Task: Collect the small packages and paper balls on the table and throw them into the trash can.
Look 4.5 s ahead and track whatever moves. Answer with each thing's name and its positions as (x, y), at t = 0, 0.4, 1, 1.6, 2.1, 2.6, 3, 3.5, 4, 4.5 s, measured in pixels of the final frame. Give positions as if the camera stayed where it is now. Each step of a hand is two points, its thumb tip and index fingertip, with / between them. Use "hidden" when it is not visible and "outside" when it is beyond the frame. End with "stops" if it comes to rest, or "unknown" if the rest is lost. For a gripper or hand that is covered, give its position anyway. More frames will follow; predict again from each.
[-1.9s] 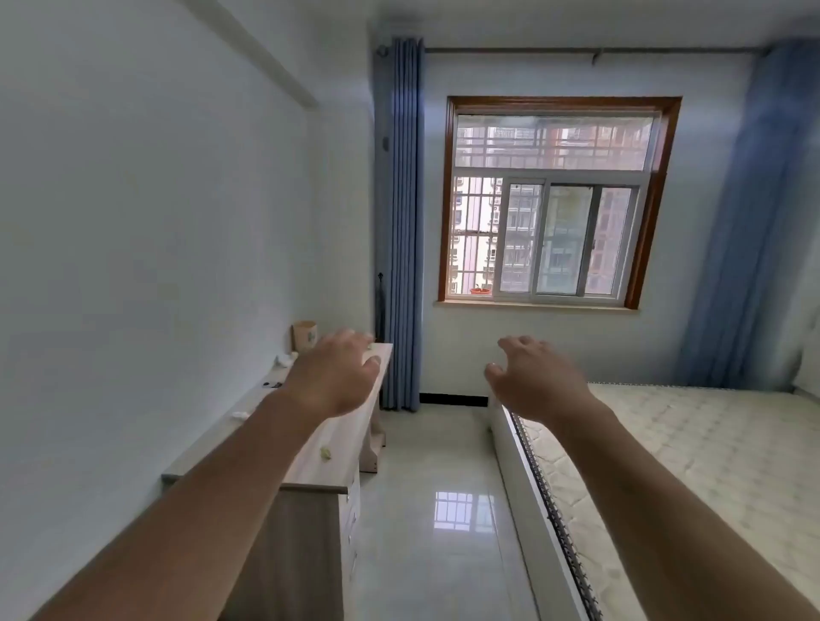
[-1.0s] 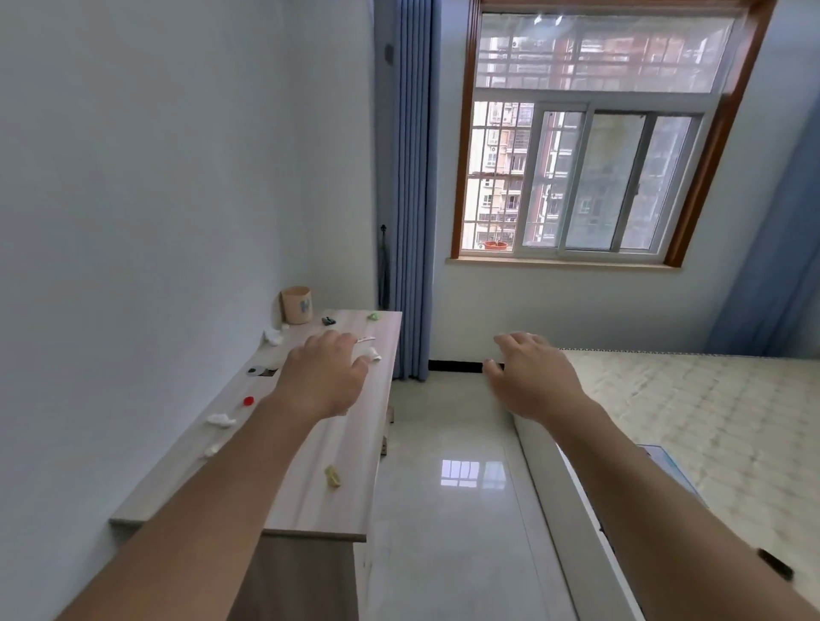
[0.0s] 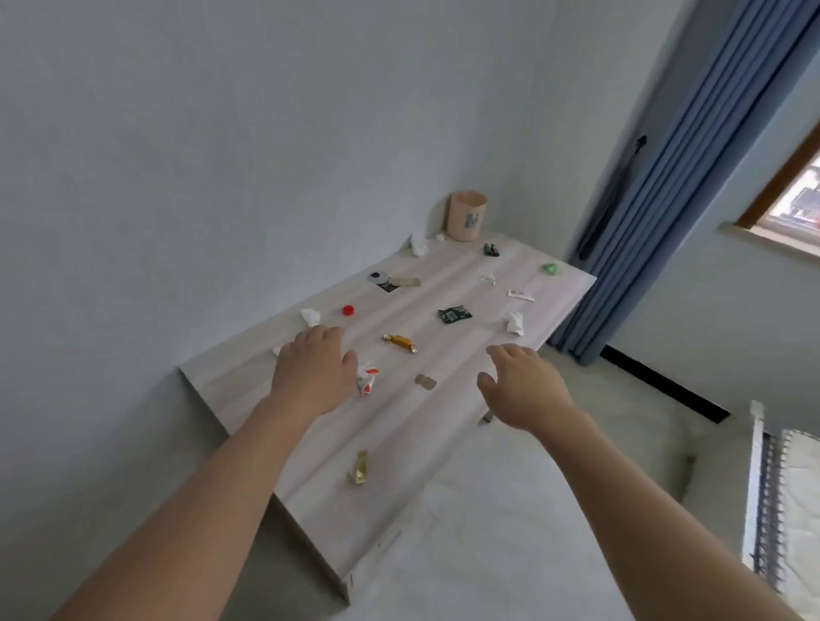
crumpled red and white wrapper: (368, 380) (368, 380) (368, 380) (368, 380) (368, 380) (368, 380) (368, 380) (356, 374) (319, 361) (310, 366)
gold candy wrapper: (400, 342) (400, 342) (400, 342) (400, 342) (400, 342) (400, 342) (400, 342) (391, 339) (369, 321) (346, 307)
left hand: (349, 349)/(340, 336) (357, 376)/(345, 369) (364, 454)/(349, 450) (352, 446)/(359, 438) (352, 416)/(353, 419) (347, 380)/(352, 374) (378, 362)/(356, 362) (359, 364)/(357, 366) (324, 357)/(320, 348) (329, 352)/(308, 351)
right hand: (483, 368)/(491, 354) (448, 357)/(451, 347) (427, 376)/(422, 372) (426, 384)/(423, 379) (430, 374)/(418, 372) (409, 344)/(401, 331) (396, 335)/(392, 320) (396, 336)/(387, 331) (376, 316)/(368, 312) (344, 310)/(341, 296)

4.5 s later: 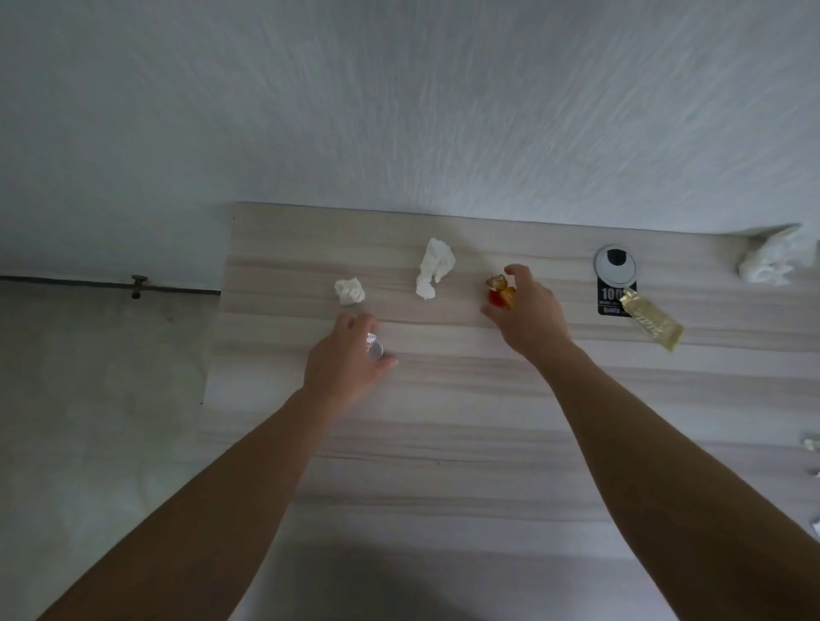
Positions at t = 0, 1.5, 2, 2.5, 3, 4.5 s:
crumpled red and white wrapper: (370, 339) (532, 469) outside outside outside outside
gold candy wrapper: (501, 288) (769, 607) outside outside outside outside
red bottle cap: (496, 298) outside outside outside outside outside
left hand: (395, 360)/(374, 330) (572, 553)/(547, 520) outside outside outside outside
right hand: (483, 303)/(506, 270) outside outside outside outside outside

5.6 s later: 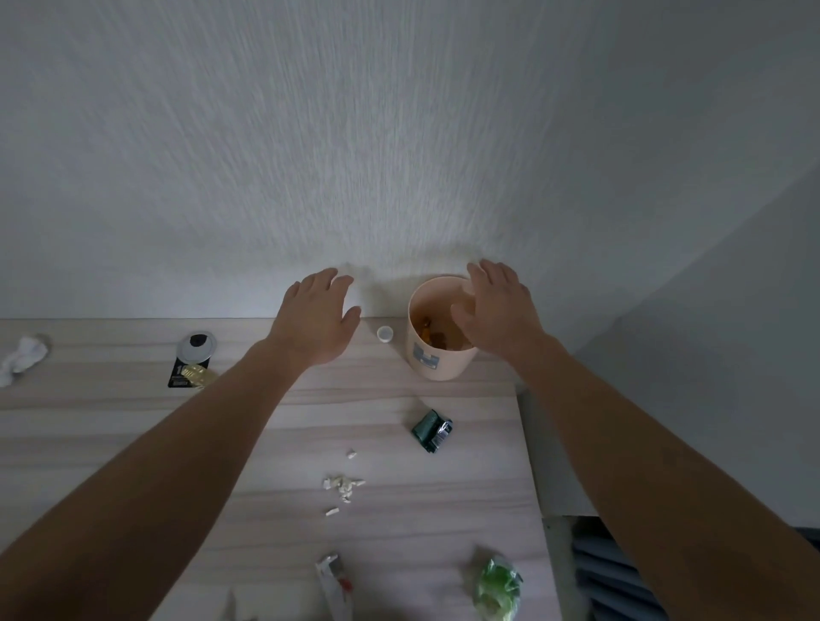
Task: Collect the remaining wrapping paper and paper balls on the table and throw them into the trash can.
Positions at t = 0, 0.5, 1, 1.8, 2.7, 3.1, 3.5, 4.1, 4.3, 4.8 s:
light green wrapper: (498, 588) (498, 588) (498, 588) (485, 585) (441, 610) (413, 600) hidden hidden hidden hidden
crumpled white tissue: outside outside outside outside outside outside (237, 586) (286, 502) (288, 489) (272, 489)
left hand: (353, 308)/(345, 279) (323, 370)/(314, 332) (307, 503)/(308, 454) (345, 612)/(342, 580) (246, 610)/(256, 601) outside (220, 597)/(228, 578) (272, 515)/(279, 492) (273, 499)/(280, 484) (271, 497)/(257, 503)
right hand: (457, 304)/(472, 264) (480, 365)/(494, 321) (483, 548)/(507, 506) (478, 598)/(488, 563) outside (392, 606)/(407, 591) (403, 540)/(423, 517) (417, 444)/(428, 407) (414, 441)/(424, 425) (436, 441)/(436, 454)

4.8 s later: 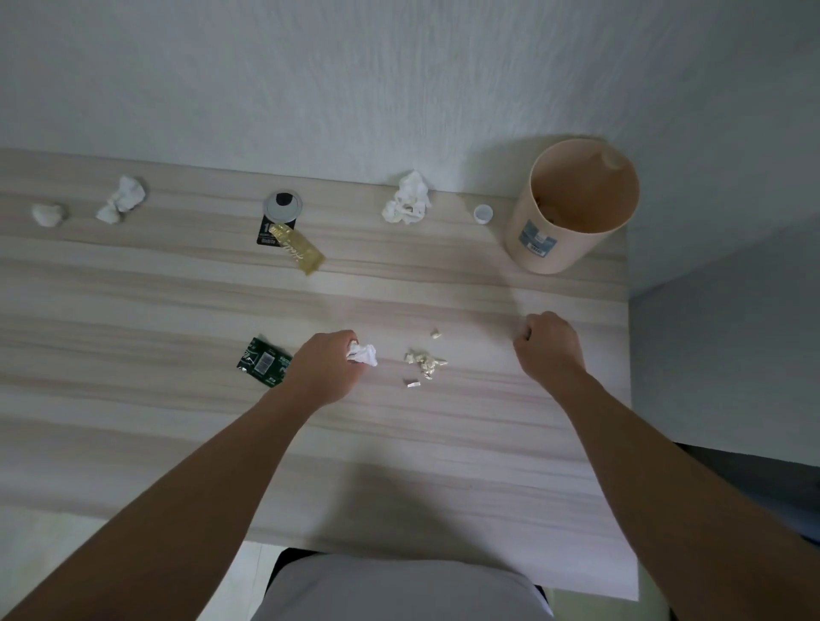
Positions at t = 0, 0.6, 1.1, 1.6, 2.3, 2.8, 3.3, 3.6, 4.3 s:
crumpled white tissue: (361, 353) (247, 329) (251, 351) (263, 337) (244, 305) (278, 307) (436, 283) (539, 231) (603, 170)
folded dark green wrapper: (527, 333) (420, 321) (350, 283) hidden hidden hidden hidden hidden hidden
flat dark green packet: (264, 362) (264, 362) (264, 362) (279, 348) (254, 309) (287, 308) (444, 283) (501, 248) (626, 169)
flat gold sachet: (297, 248) (297, 248) (297, 248) (291, 242) (299, 245) (366, 253) (574, 262) (686, 262) (708, 265)
left hand: (360, 361)/(347, 364) (245, 332)/(244, 330) (256, 375)/(265, 326) (262, 349)/(261, 329) (238, 308)/(246, 290) (293, 307)/(277, 308) (427, 289)/(434, 283) (535, 242)/(540, 234) (602, 189)/(609, 136)
right hand: (532, 335)/(533, 348) (411, 322)/(408, 308) (321, 288)/(338, 257) (282, 261)/(306, 243) (310, 256)/(309, 254) (376, 275)/(378, 283) (589, 293)/(595, 293) (697, 293)/(708, 292) (719, 289)/(729, 289)

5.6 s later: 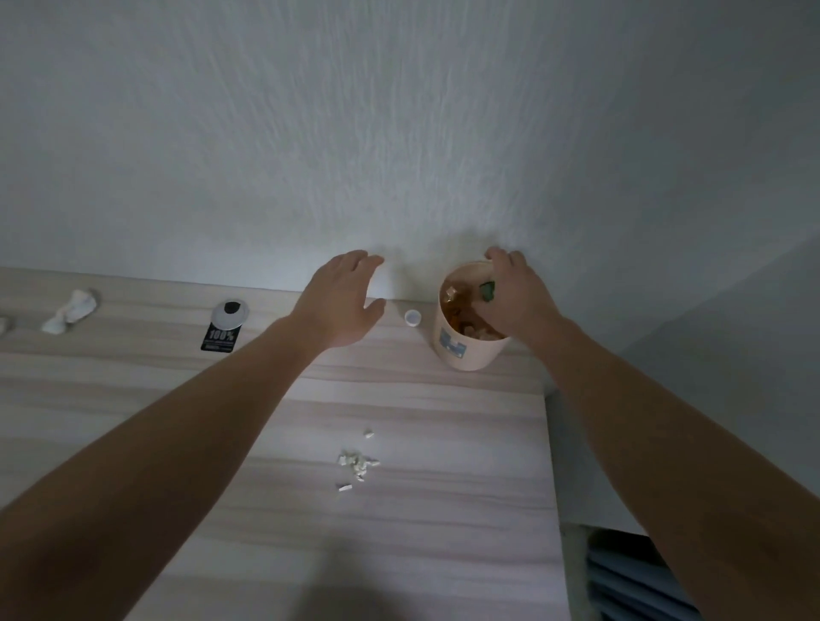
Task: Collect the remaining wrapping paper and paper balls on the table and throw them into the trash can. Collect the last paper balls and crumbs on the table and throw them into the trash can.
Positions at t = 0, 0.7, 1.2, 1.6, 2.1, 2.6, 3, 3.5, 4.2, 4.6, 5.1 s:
large white tissue wad: (346, 305) (346, 305) (346, 305) (346, 305) (346, 305) (351, 333) (284, 342) (175, 356) hidden hidden hidden
white bottle cap: (413, 318) (413, 318) (413, 318) (413, 318) (405, 324) (397, 331) hidden hidden hidden hidden hidden
left hand: (380, 299)/(376, 257) (347, 309)/(343, 268) (235, 341)/(237, 300) (253, 341)/(261, 304) (333, 328)/(346, 295) (344, 331)/(344, 331) (294, 340)/(280, 345) (161, 359)/(170, 356) outside outside (6, 332)/(4, 315)
right hand: (478, 303)/(486, 256) (474, 298)/(498, 259) (379, 348)/(403, 321) (367, 369)/(395, 341) (389, 333)/(413, 310) (402, 336)/(400, 326) (379, 343)/(376, 342) (278, 362)/(283, 370) (92, 364)/(109, 361) (75, 331)/(92, 305) (50, 329)/(60, 296)

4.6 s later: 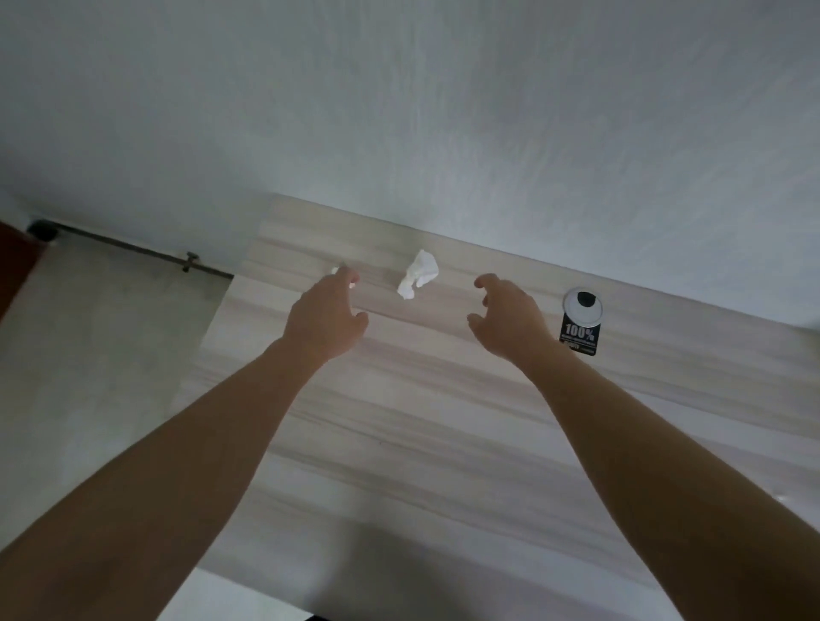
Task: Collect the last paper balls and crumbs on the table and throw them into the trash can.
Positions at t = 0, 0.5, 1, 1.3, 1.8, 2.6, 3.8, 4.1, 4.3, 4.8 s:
twisted white tissue: (418, 274) (418, 274) (419, 294) (436, 297) (509, 359) hidden hidden hidden outside outside
left hand: (363, 312)/(356, 279) (362, 289)/(353, 268) (342, 293)/(339, 296) (346, 298)/(341, 299) (388, 333)/(378, 334) (704, 541)/(692, 539) (743, 519)/(780, 479) (786, 555)/(791, 490) (760, 540)/(793, 487) (763, 530)/(773, 515)
right hand: (471, 314)/(477, 282) (406, 295)/(408, 256) (418, 293)/(427, 296) (434, 297)/(432, 292) (502, 359)/(512, 368) outside outside outside outside outside

